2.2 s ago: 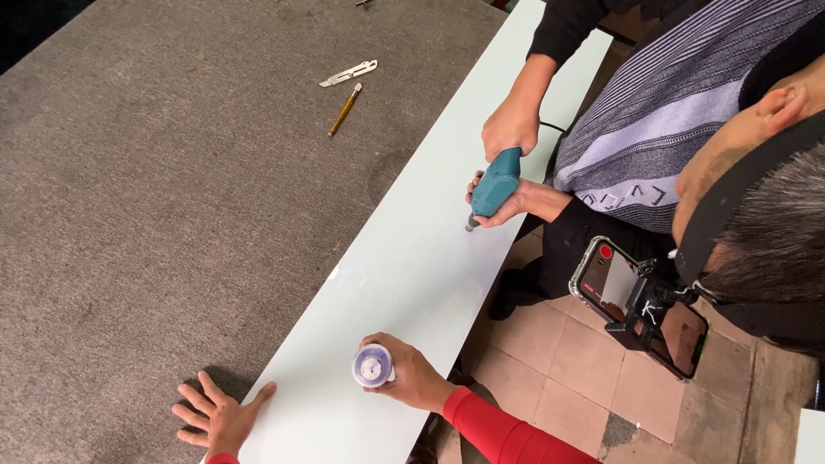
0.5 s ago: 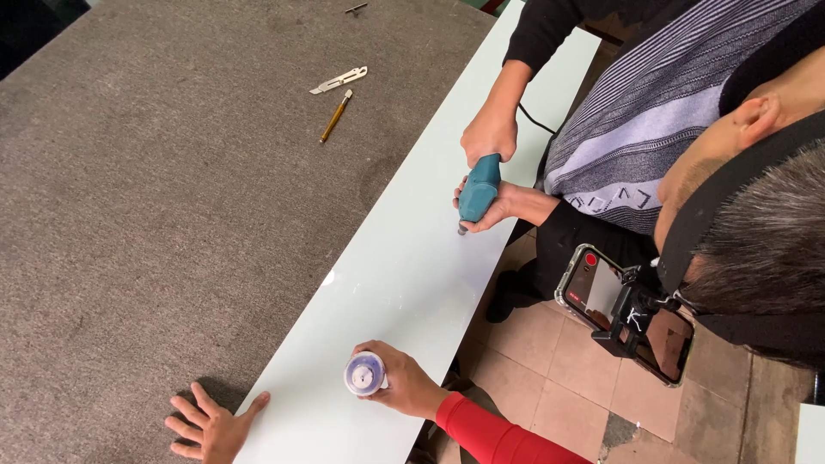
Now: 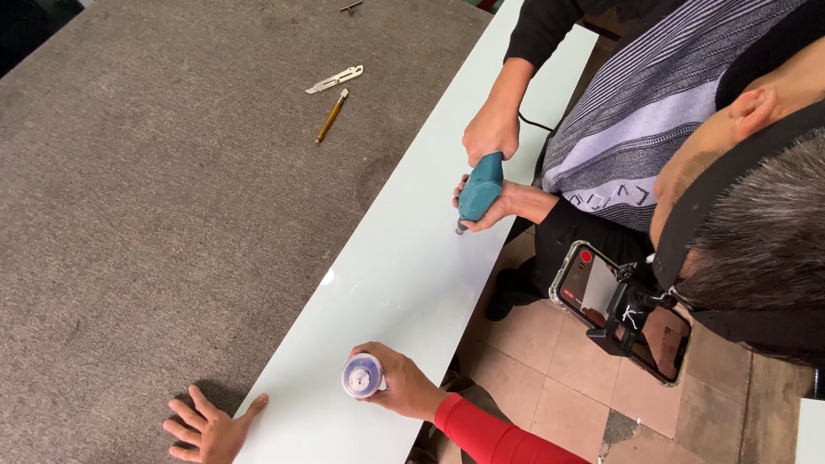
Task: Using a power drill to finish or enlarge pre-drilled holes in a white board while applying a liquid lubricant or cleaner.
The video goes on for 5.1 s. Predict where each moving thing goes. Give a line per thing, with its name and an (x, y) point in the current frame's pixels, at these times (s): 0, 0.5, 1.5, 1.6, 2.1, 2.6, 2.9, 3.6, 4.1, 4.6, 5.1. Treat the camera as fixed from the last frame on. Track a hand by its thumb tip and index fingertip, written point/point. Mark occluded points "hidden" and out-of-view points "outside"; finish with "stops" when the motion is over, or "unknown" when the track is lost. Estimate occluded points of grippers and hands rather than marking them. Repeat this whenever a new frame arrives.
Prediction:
plastic bottle with blue label: (365, 376) (408, 340) (450, 307) (450, 306) (454, 306) (439, 317) (404, 350) (399, 368) (400, 360) (440, 312) (453, 293)
right hand: (358, 398)/(352, 361) (401, 330)/(400, 342) (450, 283)/(434, 289) (451, 281)/(437, 287) (457, 282)/(443, 285) (435, 312)/(429, 306) (390, 376)/(393, 346) (384, 391)/(385, 355) (386, 386)/(385, 350) (438, 287)/(423, 296) (453, 269)/(443, 276)

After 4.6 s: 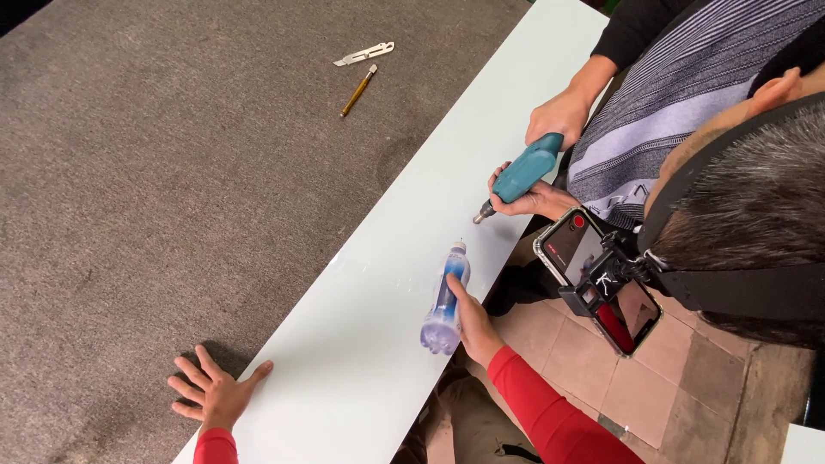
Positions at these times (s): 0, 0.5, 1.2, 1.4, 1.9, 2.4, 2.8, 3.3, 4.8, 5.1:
plastic bottle with blue label: (447, 300) (463, 284) (464, 282) (463, 282) (447, 285) (446, 286) (461, 282) stops
right hand: (449, 276)/(432, 283) (465, 260)/(454, 266) (466, 259)/(456, 263) (465, 259)/(454, 264) (444, 272)/(442, 272) (443, 272)/(437, 278) (461, 258)/(456, 263) (460, 260)/(453, 267) (461, 257)/(455, 265) (454, 249)/(460, 264)

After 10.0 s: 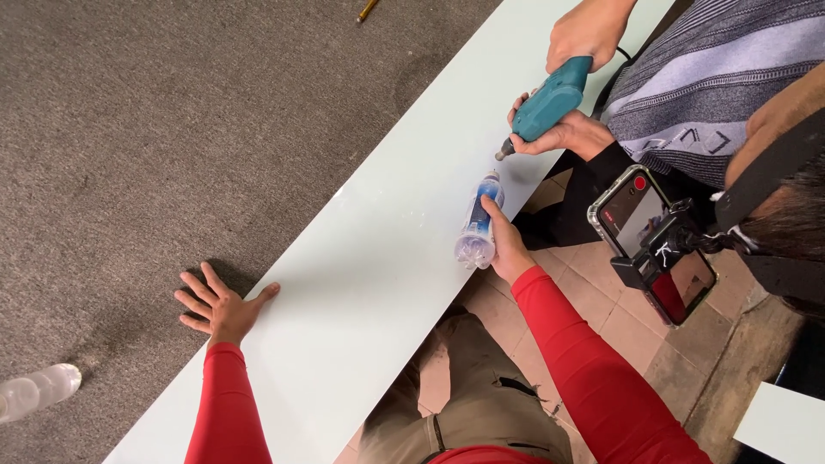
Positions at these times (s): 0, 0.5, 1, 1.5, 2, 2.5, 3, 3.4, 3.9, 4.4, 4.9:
plastic bottle with blue label: (481, 223) (479, 222) (481, 219) (480, 220) (467, 222) (295, 193) (275, 186) stops
right hand: (481, 191)/(481, 208) (478, 192)/(480, 208) (479, 189)/(481, 205) (480, 190)/(481, 206) (460, 201)/(465, 211) (280, 214)/(285, 173) (355, 268)/(352, 228) (458, 238)/(448, 204) (409, 317)/(392, 288) (463, 199)/(463, 169) (407, 298)/(402, 263)

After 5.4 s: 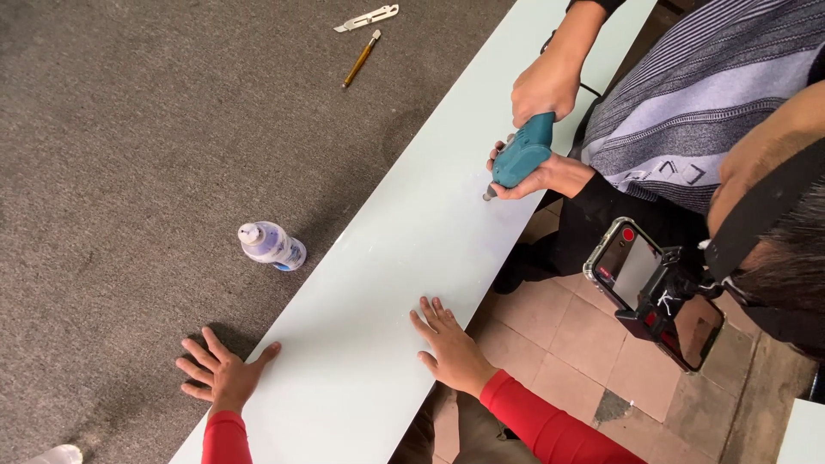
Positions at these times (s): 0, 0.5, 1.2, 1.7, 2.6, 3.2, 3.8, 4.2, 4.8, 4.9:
right hand: (422, 351)/(411, 313) (423, 352)/(412, 314) (422, 354)/(412, 315) (422, 354)/(411, 315) (423, 353)/(412, 314) (425, 353)/(413, 314) (522, 274)/(504, 271) (523, 229)/(507, 219) stops

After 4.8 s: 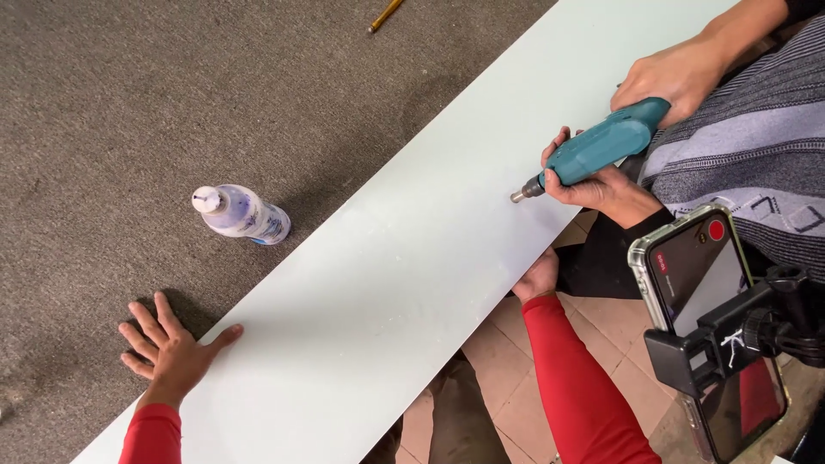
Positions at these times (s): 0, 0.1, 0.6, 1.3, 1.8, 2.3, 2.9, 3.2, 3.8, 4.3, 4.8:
right hand: (542, 236)/(524, 222) (544, 235)/(525, 221) (548, 228)/(525, 215) (554, 225)/(528, 213) (560, 230)/(530, 215) (522, 300)/(505, 297) (490, 380)/(490, 388) (505, 385)/(507, 404) (489, 419)/(493, 421) (419, 366)/(419, 373) (253, 261)/(301, 185)

